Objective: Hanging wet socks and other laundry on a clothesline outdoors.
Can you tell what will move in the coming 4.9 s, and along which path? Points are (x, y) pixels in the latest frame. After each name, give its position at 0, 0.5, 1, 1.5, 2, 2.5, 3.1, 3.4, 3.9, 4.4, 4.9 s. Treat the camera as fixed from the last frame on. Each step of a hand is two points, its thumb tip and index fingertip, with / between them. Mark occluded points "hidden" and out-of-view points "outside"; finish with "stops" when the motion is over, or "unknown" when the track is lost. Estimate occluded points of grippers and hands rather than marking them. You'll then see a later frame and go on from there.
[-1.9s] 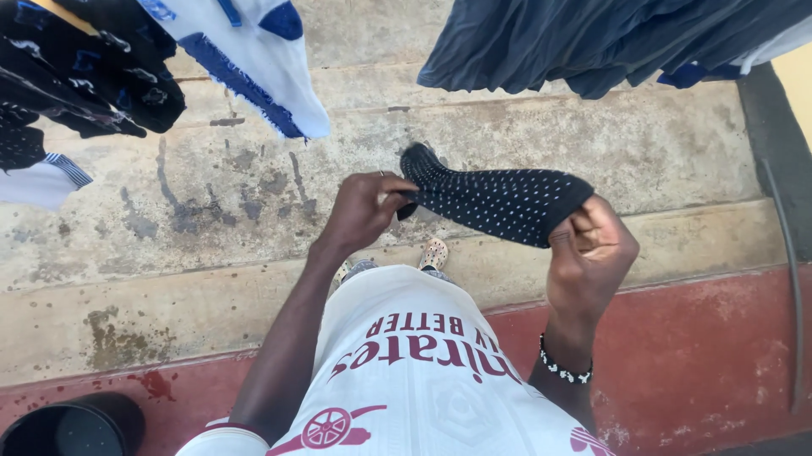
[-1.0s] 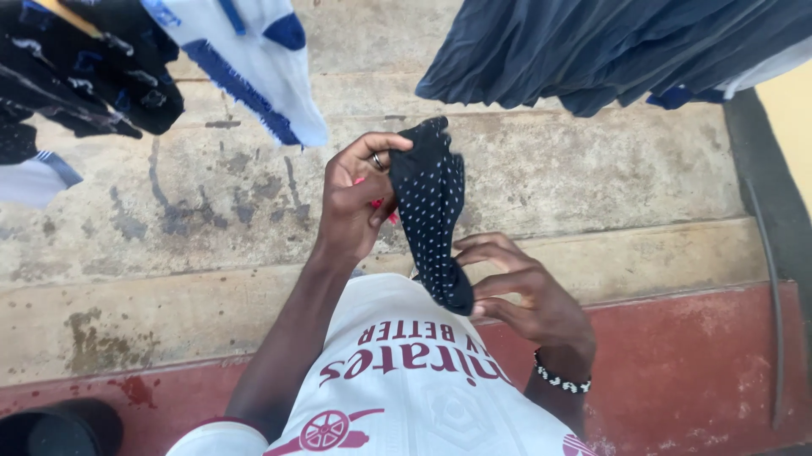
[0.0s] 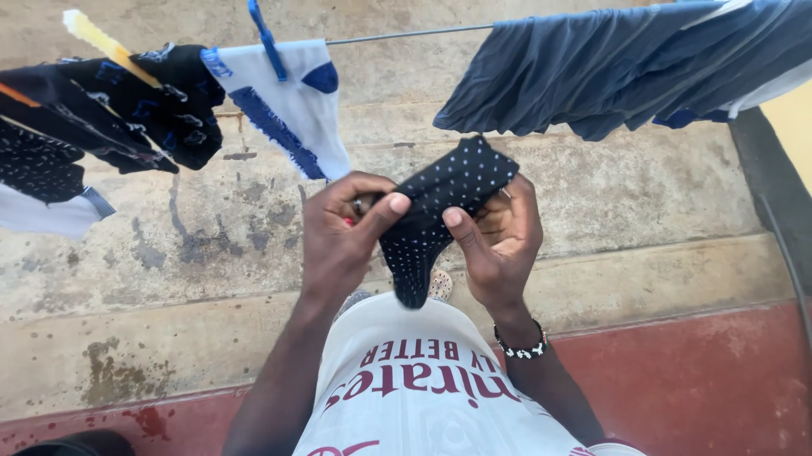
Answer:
black polka-dot sock: (434, 209) (493, 69) (459, 9) (439, 85) (437, 61) (437, 61) (448, 73) (455, 94) (453, 107) (457, 105) (452, 111)
pink clothes peg: (349, 222) (326, 96) (319, 106) (313, 116) (307, 126) (396, 152) (535, 59) (501, 20) (478, 60) (497, 37) (479, 51)
left hand: (403, 201)/(397, 194) (414, 36)/(374, 43) (399, 29)/outside (381, 45)/(387, 30) (340, 54)/(370, 45) (386, 85)/(400, 87) (426, 49)/(427, 20) (434, 55)/(440, 28) (448, 65)/(454, 46) (445, 68)/(445, 33) (436, 78)/(439, 40)
right hand: (454, 212)/(487, 165) (544, 34)/outside outside (494, 52)/(488, 63) (493, 53)/(520, 4) (411, 160)/(409, 156) (545, 70)/(536, 53) (504, 41)/(507, 36) (533, 28)/(512, 43) (537, 17)/(523, 32) (525, 25)/(511, 41)

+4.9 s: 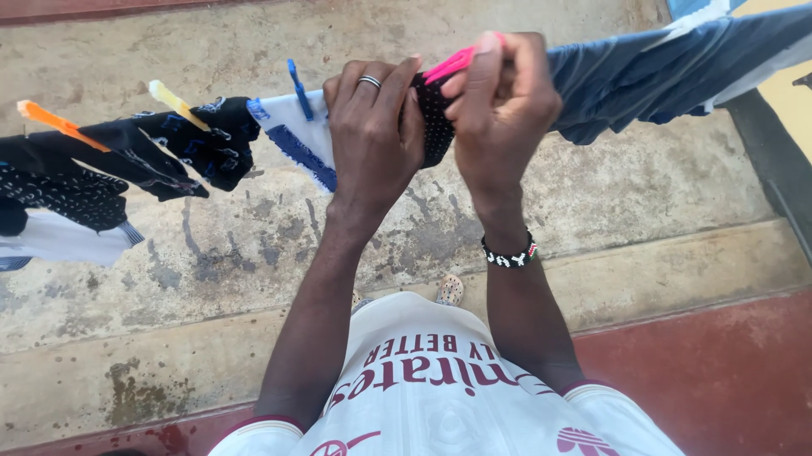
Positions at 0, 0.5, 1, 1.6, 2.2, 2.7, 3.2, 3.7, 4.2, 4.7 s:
black polka-dot sock: (435, 120) (437, 123) (443, 96) (450, 62) (522, 71) stops
pink clothes peg: (454, 63) (448, 62) (495, 42) (561, 15) stops
dark blue clothes peg: (298, 89) (298, 89) (298, 89) (298, 89) (298, 89) (298, 89) (405, 33) (445, 100) (350, 176) (342, 138)
white and blue sock: (298, 137) (298, 137) (298, 137) (298, 137) (298, 137) (298, 137) (409, 143) (423, 66) (403, 93) (406, 107)
left hand: (414, 91)/(412, 58) (422, 86)/(415, 70) (423, 92)/(411, 70) (424, 90)/(422, 48) (343, 132)/(341, 120) (348, 39)/outside (380, 44)/(368, 3) (414, 124)/(416, 77) (353, 145)/(363, 128) (371, 121)/(369, 112)
right hand: (486, 37)/(476, 52) (475, 35)/(475, 55) (425, 43)/(435, 61) (436, 80)/(454, 90) (386, 135)/(396, 131) (402, 73)/(414, 41) outside/(407, 29) (451, 93)/(449, 106) (418, 157)/(436, 137) (424, 167)/(407, 154)

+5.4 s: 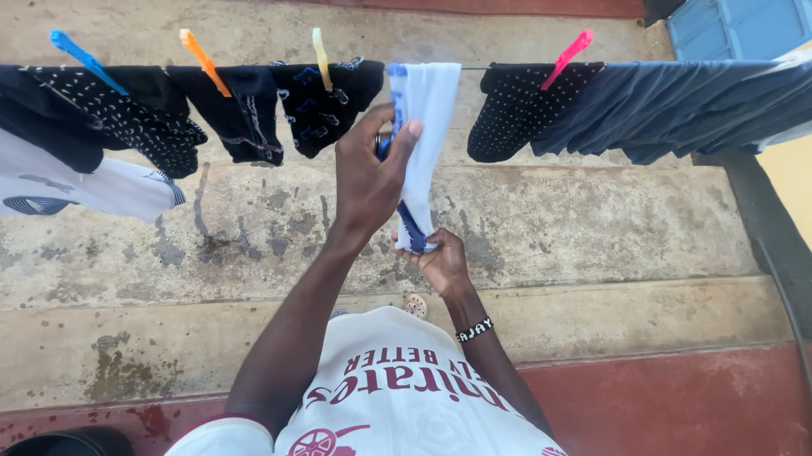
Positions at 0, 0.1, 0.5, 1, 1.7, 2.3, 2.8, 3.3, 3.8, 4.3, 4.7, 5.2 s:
dark blue clothes peg: (382, 146) (381, 160) (374, 196) (369, 201) (363, 207) hidden hidden hidden hidden hidden hidden hidden
white and blue sock: (422, 149) (419, 152) (408, 138) (420, 205) (427, 227) (449, 212) (446, 186) (433, 175) (422, 183) (401, 173) (393, 176) (422, 198)
left hand: (420, 124)/(417, 112) (418, 138)/(419, 123) (397, 171)/(394, 164) (391, 205)/(397, 190) (391, 210)/(388, 195) (384, 181)/(389, 212) (401, 166)/(399, 196) (401, 144)/(403, 179) (417, 152)/(399, 168) (419, 158)/(404, 168) (401, 153)/(393, 150) (437, 209)/(432, 196)
right hand: (432, 235)/(407, 222) (431, 239)/(402, 227) (424, 225)/(421, 219) (429, 196)/(409, 183) (421, 220)/(418, 195) (430, 198)/(436, 168) (451, 154)/(436, 190) (424, 144)/(431, 176) (432, 151)/(410, 171) (429, 162)/(433, 124) (453, 167)/(434, 156) (418, 226)/(410, 210)

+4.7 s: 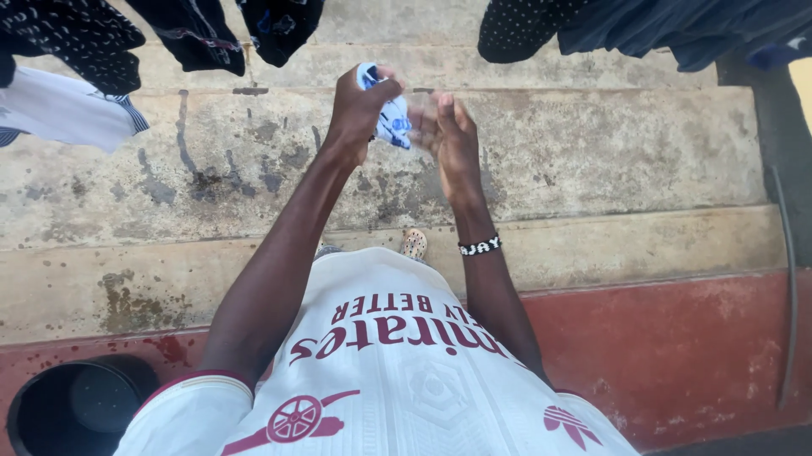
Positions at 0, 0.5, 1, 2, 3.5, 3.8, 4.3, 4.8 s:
white and blue sock: (388, 111) (421, 137) (400, 136) (390, 123) (416, 152) (412, 170) (382, 151) (379, 130)
left hand: (397, 84)/(388, 80) (437, 152)/(432, 137) (410, 114)/(396, 136) (385, 108)/(390, 119) (437, 150)/(420, 145) (420, 168)/(415, 154) (382, 134)/(379, 147) (378, 125)/(376, 132)
right hand: (456, 101)/(435, 89) (415, 170)/(407, 152) (395, 165)/(405, 165) (383, 101)/(400, 100) (412, 171)/(401, 158) (404, 189)/(403, 190) (394, 171)/(399, 174) (394, 121)/(403, 127)

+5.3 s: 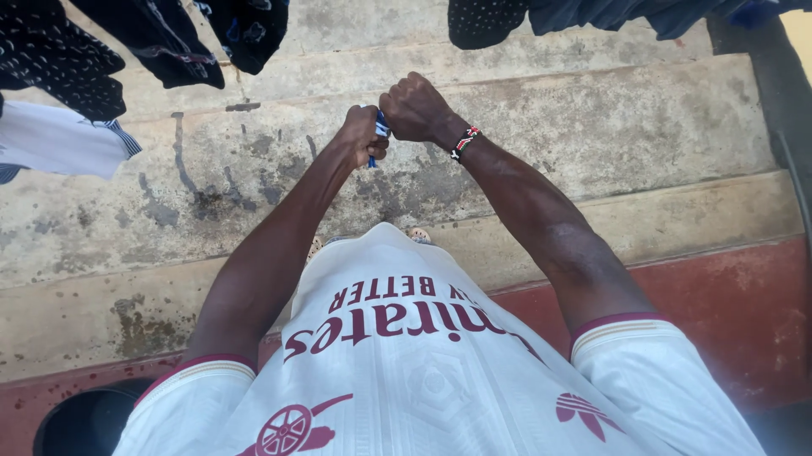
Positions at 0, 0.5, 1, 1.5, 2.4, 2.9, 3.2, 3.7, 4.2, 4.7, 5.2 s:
dark blue clothes peg: (372, 161) (375, 164) hidden hidden hidden hidden hidden hidden hidden (351, 144) hidden
white and blue sock: (381, 124) (389, 120) (398, 119) (401, 134) (370, 114) (368, 112) (369, 111) (370, 112) (378, 117) (376, 108) (389, 96)
left hand: (377, 115)/(378, 122) (378, 106)/(388, 126) (391, 98)/(379, 131) (413, 121)/(388, 149) (375, 106)/(369, 126) (373, 99)/(372, 133) (374, 102)/(372, 130) (376, 101)/(373, 129) (365, 93)/(375, 124) (376, 82)/(374, 100) (387, 101)/(371, 80)
right hand: (390, 105)/(402, 111) (394, 100)/(408, 109) (391, 152)/(398, 131) (392, 163)/(395, 165) (384, 131)/(390, 133) (389, 128)/(394, 130) (389, 126)/(393, 125) (388, 127)/(395, 128) (379, 124)/(389, 116) (377, 122)/(388, 87) (401, 102)/(413, 86)

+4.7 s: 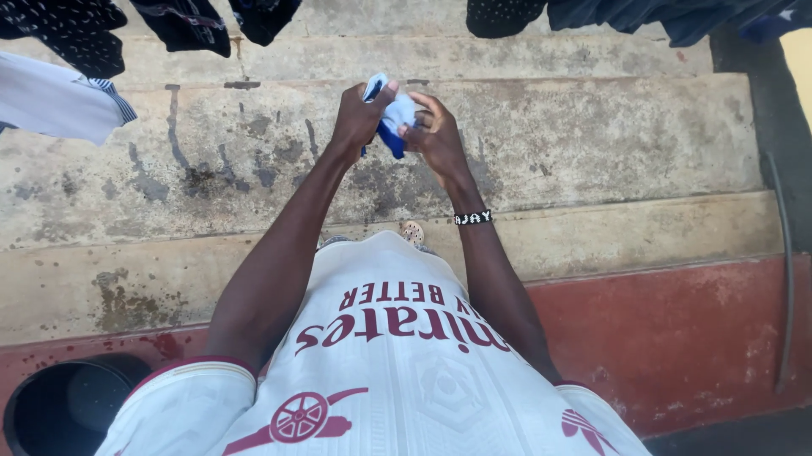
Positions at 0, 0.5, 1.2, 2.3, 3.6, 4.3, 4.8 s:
dark blue clothes peg: (363, 151) hidden hidden hidden (392, 161) hidden hidden
white and blue sock: (393, 117) (409, 107) (411, 157) (397, 158) (410, 132) (430, 129) (423, 133)
left hand: (396, 90)/(391, 106) (408, 114)/(392, 88) (390, 140)/(389, 137) (373, 152)/(370, 155) (401, 122)/(402, 114) (426, 133)/(421, 127) (412, 112)/(402, 111)
right hand: (394, 133)/(408, 95) (422, 116)/(435, 98) (414, 149)/(418, 146) (398, 160)/(404, 160) (421, 128)/(418, 120) (435, 131)/(438, 136) (432, 120)/(435, 112)

